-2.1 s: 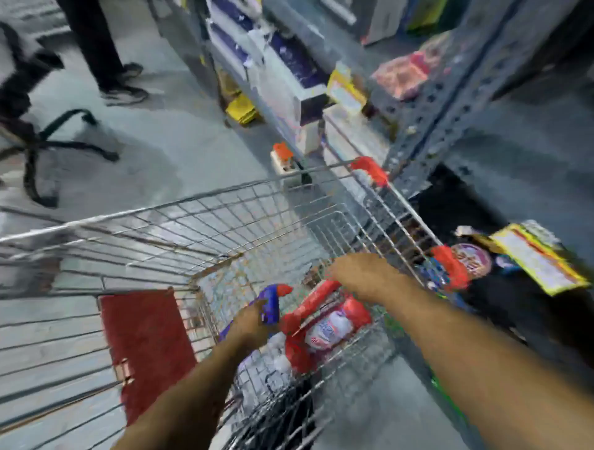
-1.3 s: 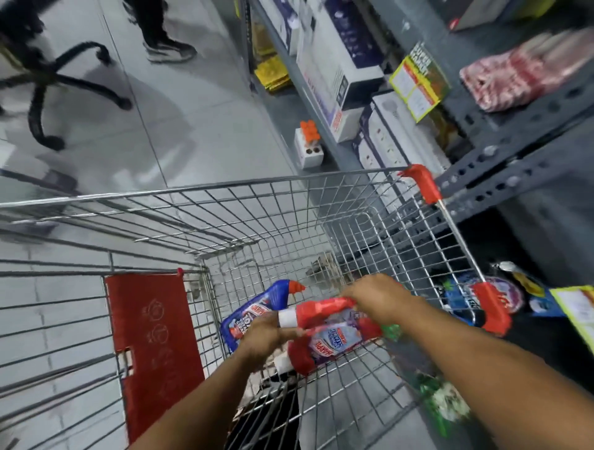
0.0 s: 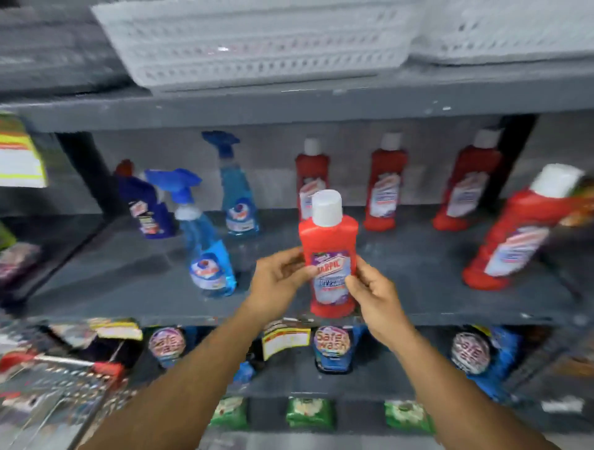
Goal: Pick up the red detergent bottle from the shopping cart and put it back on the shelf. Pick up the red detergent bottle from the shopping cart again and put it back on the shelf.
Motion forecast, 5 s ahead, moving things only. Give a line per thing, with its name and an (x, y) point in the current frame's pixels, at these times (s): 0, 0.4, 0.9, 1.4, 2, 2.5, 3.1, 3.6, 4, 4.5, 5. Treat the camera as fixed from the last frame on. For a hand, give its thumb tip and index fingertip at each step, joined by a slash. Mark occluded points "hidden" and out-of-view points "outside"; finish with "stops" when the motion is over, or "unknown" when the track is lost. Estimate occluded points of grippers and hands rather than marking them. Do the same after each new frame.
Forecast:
red Harpic bottle with white cap: (329, 258) (422, 237) (422, 237) (422, 237) (422, 237) (422, 237) (422, 237) (422, 237) (422, 237) (422, 237) hidden
red Harpic bottle with white cap: outside outside outside outside outside outside outside (74, 323) (315, 256) (356, 264) (356, 264)
left hand: (313, 273)/(313, 256) (400, 245)/(397, 231) (179, 325)/(175, 311) outside outside outside outside (17, 347)/(26, 327) (288, 269)/(294, 249) (322, 254)/(327, 234) outside
right hand: (342, 278)/(340, 257) (427, 259)/(423, 239) (368, 318)/(370, 306) (32, 424)/(23, 421) outside outside outside (97, 362)/(83, 341) (313, 287)/(318, 263) (360, 280)/(379, 259) (129, 338)/(124, 333)

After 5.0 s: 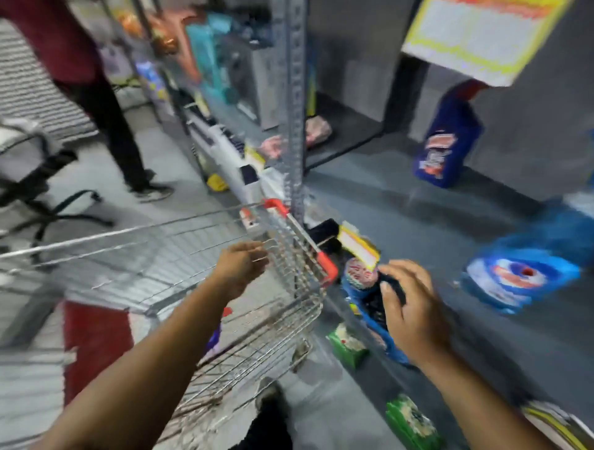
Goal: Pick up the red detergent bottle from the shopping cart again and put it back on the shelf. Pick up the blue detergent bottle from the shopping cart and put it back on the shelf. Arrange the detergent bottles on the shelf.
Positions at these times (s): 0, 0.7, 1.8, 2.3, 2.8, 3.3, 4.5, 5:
dark blue Harpic bottle with orange cap: (215, 336) (199, 336) (238, 247) (400, 207) (421, 211) (389, 187) (376, 183) (376, 183)
blue Colin spray bottle: (538, 260) (538, 260) (538, 260) (538, 260) (538, 260) (538, 260) (537, 248) (530, 243)
left hand: (265, 256)/(268, 250) (180, 344)/(180, 339) (226, 265)/(223, 257) (382, 233)/(385, 211) (393, 238)/(407, 215) (361, 207)/(373, 194) (472, 276)/(493, 248) (543, 369)/(565, 331)
right hand: (387, 283)/(381, 271) (211, 324)/(215, 319) (239, 235)/(244, 231) (410, 198)/(425, 182) (422, 219)/(458, 199) (390, 197)/(411, 182) (490, 297)/(517, 282) outside

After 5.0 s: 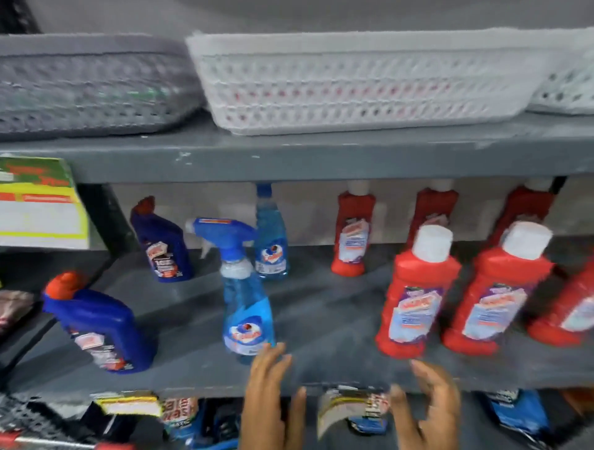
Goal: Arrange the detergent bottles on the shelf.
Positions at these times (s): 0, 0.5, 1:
red Harpic bottle with white cap: (418, 297) (379, 305) (371, 306)
left hand: (302, 387)/(293, 350) (369, 369)/(355, 320) (424, 405)/(392, 349)
right hand: (392, 382)/(408, 351) (386, 378)/(409, 326) (497, 373)/(509, 345)

